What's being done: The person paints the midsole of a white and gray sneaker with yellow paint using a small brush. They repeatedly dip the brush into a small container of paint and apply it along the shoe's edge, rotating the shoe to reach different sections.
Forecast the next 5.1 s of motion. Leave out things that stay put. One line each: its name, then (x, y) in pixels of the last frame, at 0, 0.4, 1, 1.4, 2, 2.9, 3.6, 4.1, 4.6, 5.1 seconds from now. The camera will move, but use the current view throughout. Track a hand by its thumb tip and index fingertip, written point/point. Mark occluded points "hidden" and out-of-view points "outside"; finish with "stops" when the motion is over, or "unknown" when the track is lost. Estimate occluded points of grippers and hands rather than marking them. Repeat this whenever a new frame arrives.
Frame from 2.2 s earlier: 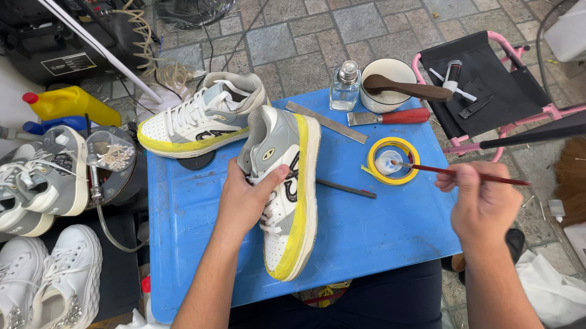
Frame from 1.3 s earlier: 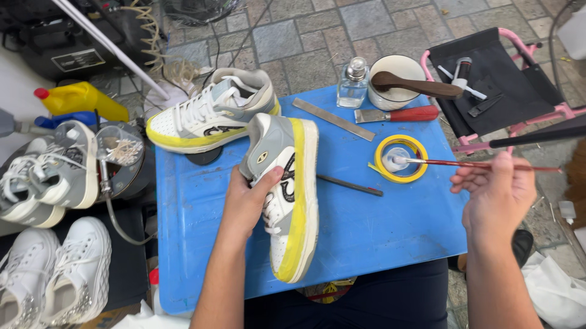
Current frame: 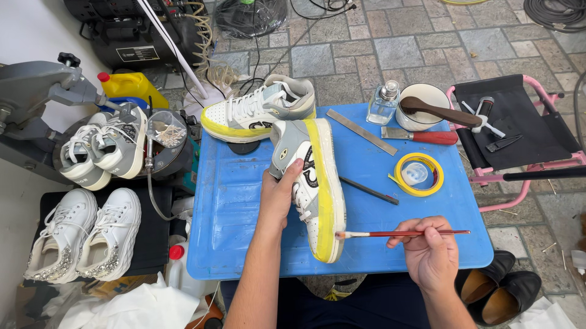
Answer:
white and gray sneaker with yellow edge: (311, 186) (309, 185) (293, 189) (273, 218) (265, 215) (263, 213) (263, 204) (265, 196) stops
small red-handled paintbrush: (403, 234) (406, 239) (465, 220) (474, 183) (457, 169) (462, 170) (479, 188) (379, 209) (377, 208) (374, 208)
left hand: (299, 163)/(303, 160) (296, 162)/(300, 161) (283, 169)/(277, 162) (283, 198)/(221, 187) (280, 193)/(200, 178) (252, 213)/(293, 192) (246, 206)/(268, 180) (249, 211)/(264, 170) (246, 210)/(262, 170) (245, 211)/(260, 167)
right hand: (431, 229)/(420, 231) (434, 235)/(423, 232) (497, 223)/(480, 228) (478, 177)/(474, 182) (463, 156)/(458, 164) (468, 159)/(463, 171) (512, 189)/(490, 197) (410, 201)/(399, 209) (403, 201)/(394, 204) (399, 201)/(390, 206)

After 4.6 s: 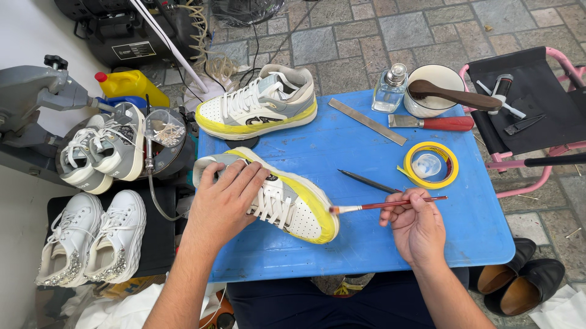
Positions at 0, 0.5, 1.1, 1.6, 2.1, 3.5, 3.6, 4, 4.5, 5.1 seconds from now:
white and gray sneaker with yellow edge: (268, 196) (266, 194) (265, 192) (260, 208) (267, 201) (263, 189) stops
small red-handled paintbrush: (388, 204) (385, 203) (389, 206) (504, 175) (474, 158) (380, 197) (380, 197) (378, 196) (380, 203) (387, 202)
left hand: (250, 213)/(264, 170) (249, 213)/(261, 168) (249, 211)/(261, 166) (244, 222)/(265, 176) (248, 219)/(277, 172) (244, 220)/(261, 162) (245, 220)/(262, 161) stops
right hand: (416, 195)/(407, 199) (411, 195)/(403, 201) (416, 197)/(409, 202) (521, 166)/(510, 175) (478, 143)/(474, 151) (408, 197)/(398, 198) (408, 196)/(397, 197) (404, 196)/(396, 197) (408, 199)/(401, 200) (416, 199)/(411, 202)

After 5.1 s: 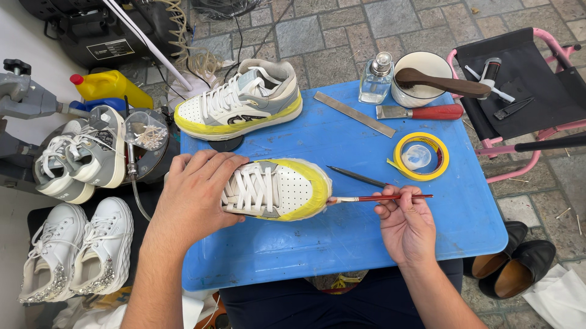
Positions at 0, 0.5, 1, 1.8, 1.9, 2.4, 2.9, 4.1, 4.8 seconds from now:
small red-handled paintbrush: (379, 197) (434, 179) (463, 151) (469, 146) (475, 146) (437, 176) (374, 191) (380, 181) (383, 184)
left hand: (238, 223)/(243, 159) (236, 224)/(244, 163) (243, 227)/(266, 167) (245, 230)/(269, 163) (246, 229)/(269, 163) (241, 221)/(255, 156) (237, 226)/(243, 152) (239, 225)/(250, 154) (240, 225)/(251, 157)
right hand: (409, 193)/(404, 195) (472, 181)/(463, 178) (461, 147)/(473, 147) (471, 134)/(478, 136) (483, 134)/(488, 136) (479, 175)/(461, 175) (402, 186)/(396, 185) (410, 176)/(401, 174) (414, 179)/(407, 177)

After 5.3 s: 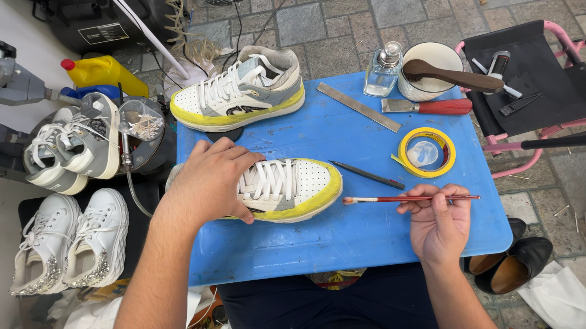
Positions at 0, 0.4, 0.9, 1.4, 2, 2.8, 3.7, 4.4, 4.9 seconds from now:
small red-handled paintbrush: (411, 198) (406, 199) (406, 199) (407, 201) (399, 195) (453, 190) (506, 177) (377, 202) (376, 200)
left hand: (244, 230)/(263, 158) (247, 232)/(266, 160) (246, 234)/(266, 161) (251, 231)/(271, 164) (254, 230)/(272, 163) (259, 227)/(272, 160) (260, 222)/(257, 169) (248, 216)/(246, 162) (249, 217)/(248, 155)
right hand: (441, 195)/(440, 191) (432, 198)/(437, 191) (430, 198)/(437, 191) (433, 197)/(437, 191) (419, 192)/(423, 182) (483, 189)/(488, 190) (525, 168)/(543, 176) (391, 194)/(400, 193) (389, 192)/(392, 196)

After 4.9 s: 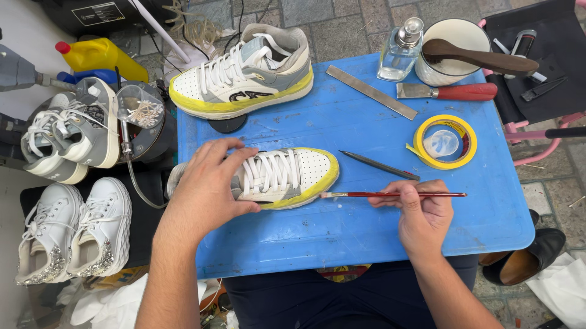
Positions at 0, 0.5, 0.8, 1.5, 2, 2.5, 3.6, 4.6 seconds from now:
white and gray sneaker with yellow edge: (255, 180) (252, 182) (256, 187) (262, 182) (264, 179) (264, 179) (234, 179) (244, 181)
small red-handled paintbrush: (394, 195) (494, 182) (493, 185) (404, 212) (334, 228) (344, 220) (523, 168) (500, 151)
left hand: (258, 211)/(257, 145) (238, 207)/(224, 197) (235, 191)/(218, 189) (238, 173)/(224, 180) (238, 167)/(227, 176) (239, 167)/(226, 178) (235, 216)/(222, 205) (224, 153)/(190, 158)
right hand: (408, 187)/(411, 191) (535, 188)/(522, 189) (541, 202)/(517, 201) (426, 215)/(430, 212) (351, 229)/(353, 221) (360, 222)/(363, 213) (564, 190)/(556, 185) (494, 147)/(515, 134)

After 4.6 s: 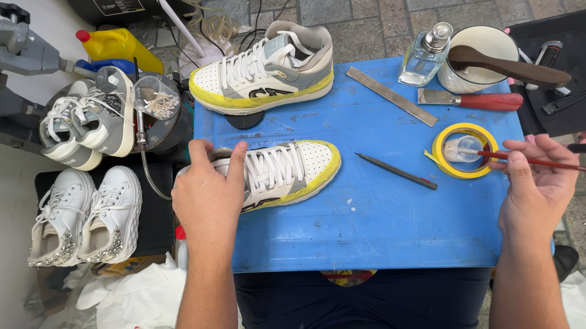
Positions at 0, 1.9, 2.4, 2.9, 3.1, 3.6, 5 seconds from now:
white and gray sneaker with yellow edge: (260, 177) (208, 181) (220, 198) (227, 201) (231, 200) (233, 194) (219, 184)
small red-handled paintbrush: (522, 159) hidden hidden (486, 150) (505, 147) (389, 212) (480, 162)
left hand: (241, 147)/(207, 151) (156, 170)/(132, 149) (166, 155)/(148, 153) (172, 156)/(157, 156) (183, 153)/(169, 155) (186, 146)/(174, 149) (166, 176)/(146, 153)

